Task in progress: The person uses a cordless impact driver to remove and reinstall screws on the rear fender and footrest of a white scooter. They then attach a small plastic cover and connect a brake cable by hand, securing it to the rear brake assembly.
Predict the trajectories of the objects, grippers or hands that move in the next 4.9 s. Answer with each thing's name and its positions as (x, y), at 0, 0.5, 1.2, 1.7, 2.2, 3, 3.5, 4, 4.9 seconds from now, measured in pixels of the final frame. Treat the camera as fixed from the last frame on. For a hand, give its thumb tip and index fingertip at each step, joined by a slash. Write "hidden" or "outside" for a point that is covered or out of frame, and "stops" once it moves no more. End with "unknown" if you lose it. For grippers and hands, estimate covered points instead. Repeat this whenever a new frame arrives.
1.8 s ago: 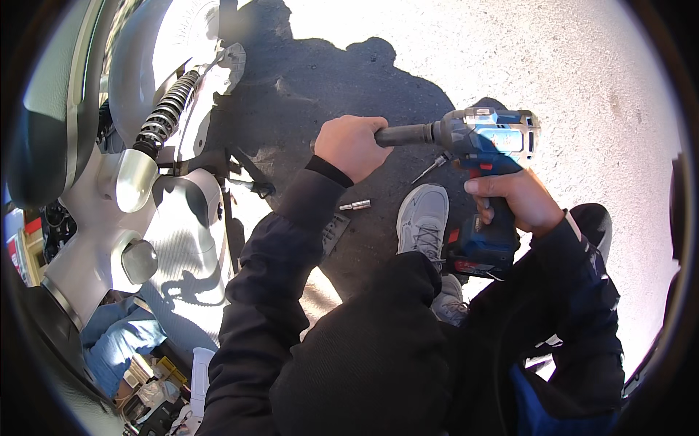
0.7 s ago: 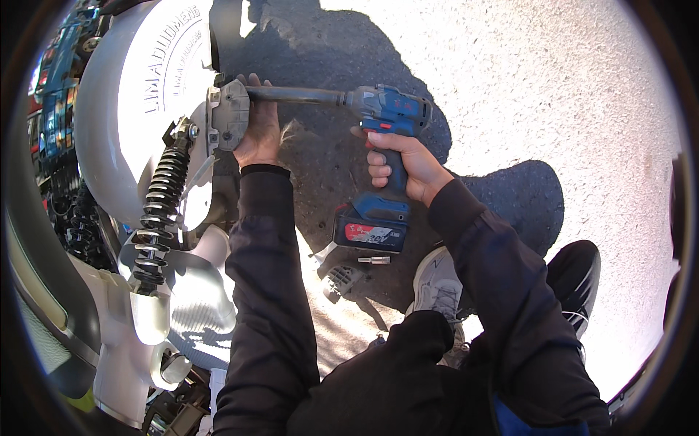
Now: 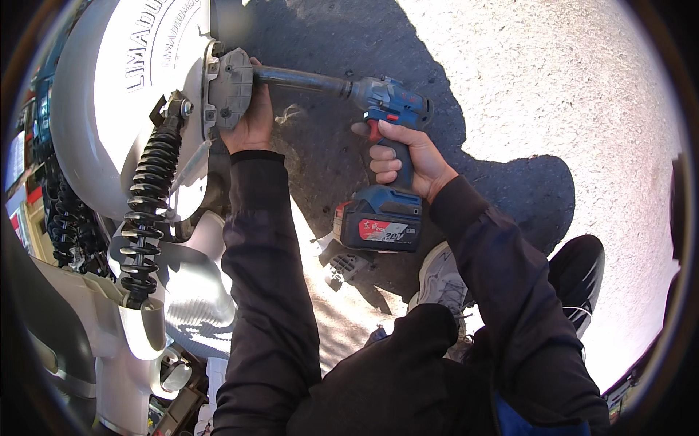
blue cordless impact driver with long socket: (388, 112) (385, 112) (388, 105) (394, 101) (449, 129) (622, 130) (615, 155) hidden hidden
left hand: (207, 82)/(218, 60) (205, 85)/(223, 56) (208, 85)/(225, 57) (303, 151)/(314, 134) (330, 271)/(316, 259) (356, 240)/(355, 223) (349, 368)/(350, 353) unknown
right hand: (383, 124)/(356, 130) (374, 130)/(362, 135) (374, 123)/(364, 130) (384, 113)/(361, 117) (441, 140)/(416, 131) (611, 179)/(612, 186) (596, 194)/(596, 204) unknown

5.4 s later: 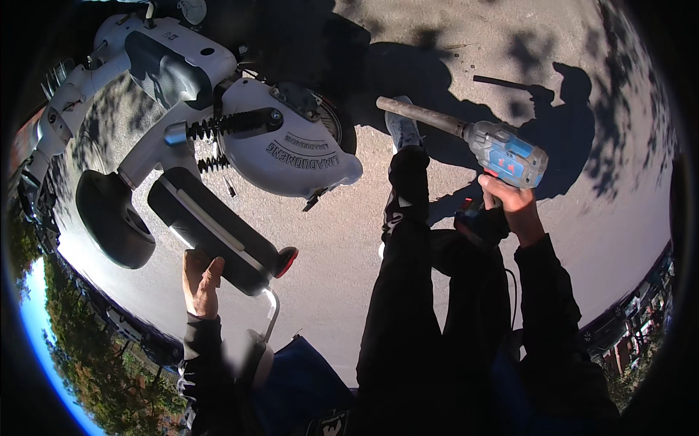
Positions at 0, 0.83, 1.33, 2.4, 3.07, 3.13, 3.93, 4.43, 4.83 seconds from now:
blue cordless impact driver with long socket: (505, 160) (406, 28) (379, 27) (371, 25) (368, 25) (368, 26) (516, 59) (504, 121) (551, 203)
left hand: (217, 259)/(210, 260) (381, 203)/(375, 200) (357, 202)/(353, 199) (367, 197)/(361, 195) (366, 205)/(359, 200) (366, 207)/(359, 203) (352, 230)/(346, 226) (407, 221)/(403, 211) (491, 142)/(506, 146)
right hand: (484, 179)/(487, 180) (410, 72)/(421, 78) (392, 60)/(386, 53) (387, 62)/(408, 61) (388, 57)/(397, 63) (390, 57)/(400, 61) (521, 83)/(527, 84) (522, 144)/(517, 132) (559, 208)/(547, 172)

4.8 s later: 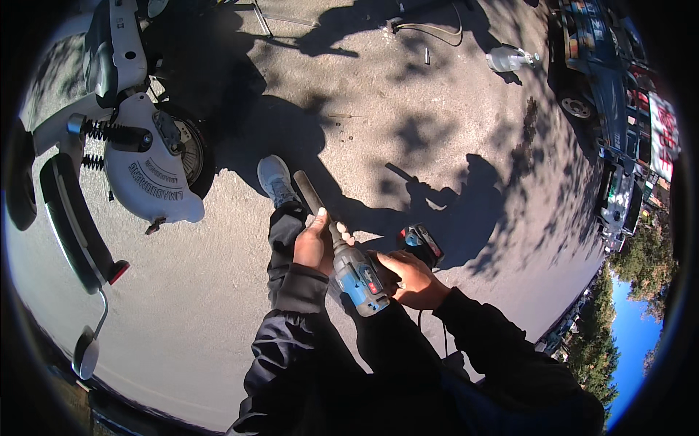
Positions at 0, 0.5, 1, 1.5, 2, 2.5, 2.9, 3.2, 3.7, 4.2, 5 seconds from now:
blue cordless impact driver with long socket: (363, 279) (339, 142) (314, 26) outside (264, 4) (251, 7) stops
left hand: (319, 211)/(336, 218) (277, 95)/(292, 99) (254, 38)/(274, 34) (248, 55)/(244, 61) (246, 68)/(239, 69) (192, 126)/(196, 123) (184, 135)/(174, 139) stops
right hand: (383, 285)/(374, 249) (390, 142)/(342, 107) (350, 10)/(311, 9) outside (269, 7)/outside (163, 113)/(162, 121) (158, 115)/(157, 125) (154, 122)/(151, 130) (156, 121)/(151, 131) (155, 115)/(152, 125) (159, 119)/(159, 125)

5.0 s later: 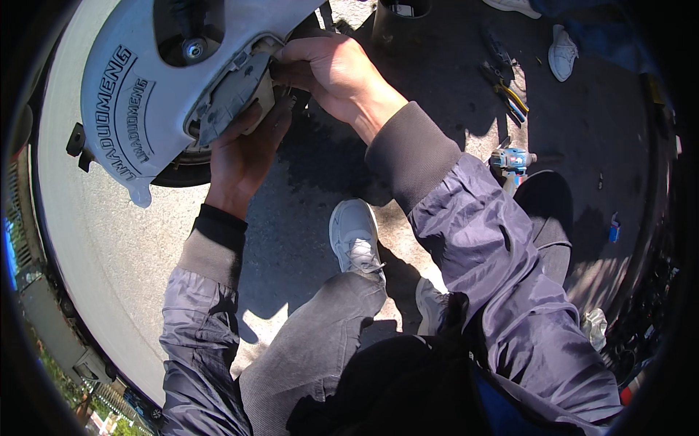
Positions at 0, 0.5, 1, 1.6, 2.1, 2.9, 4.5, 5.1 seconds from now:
left hand: (256, 109)/(259, 83) (257, 109)/(258, 85) (255, 114)/(257, 86) (245, 118)/(244, 94) (252, 117)/(253, 93) (261, 114)/(262, 94) stops
right hand: (280, 46)/(270, 48) (268, 50)/(258, 42) (263, 56)/(258, 49) (321, 1)/outside outside outside outside outside

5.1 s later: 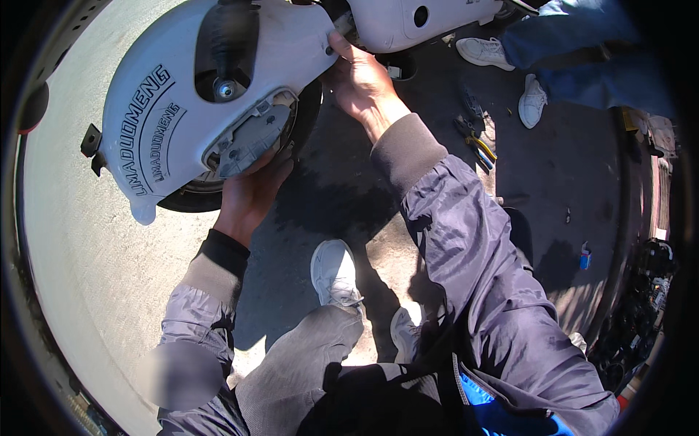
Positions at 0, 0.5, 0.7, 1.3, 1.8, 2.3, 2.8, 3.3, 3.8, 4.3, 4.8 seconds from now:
white electric scooter: (229, 46) (229, 46) (229, 46) (229, 46) (229, 46) (229, 46) (229, 46) (238, 70) (224, 57) (202, 44) (176, 6)
cylindrical metal support stand: (399, 72) (399, 72) (399, 72) (399, 72) hidden hidden hidden (408, 107) (439, 136) (541, 269) (524, 297)
left hand: (267, 154)/(270, 137) (303, 187)/(306, 172) (327, 213)/(328, 199) (322, 243)/(320, 229) unknown
right hand: (336, 33)/(324, 35) (399, 192)/(403, 187) (417, 202)/(410, 179) (459, 225)/(454, 205) (503, 242)/(499, 202) (547, 106)/(529, 70) (496, 54)/(490, 63) (400, 94)/(394, 109) (447, 164)/(440, 182) (535, 304)/(527, 316) (524, 307)/(518, 307)

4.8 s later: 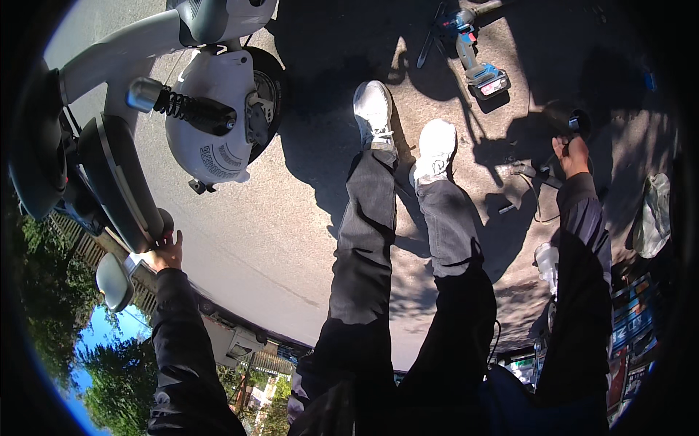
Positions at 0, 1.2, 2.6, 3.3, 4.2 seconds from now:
white electric scooter: (147, 89) (200, 127) stops
grey plastic cover: hidden outside (338, 90) (261, 112) (271, 105)
left hand: (139, 238)/(147, 229) (354, 103)/(341, 62) (345, 126)/(305, 96) (244, 149)/(259, 134) (248, 145)/(263, 132)
right hand: (572, 132)/(566, 132) outside (322, 89)/(327, 72) (247, 108)/(257, 87) (244, 102)/(260, 84)

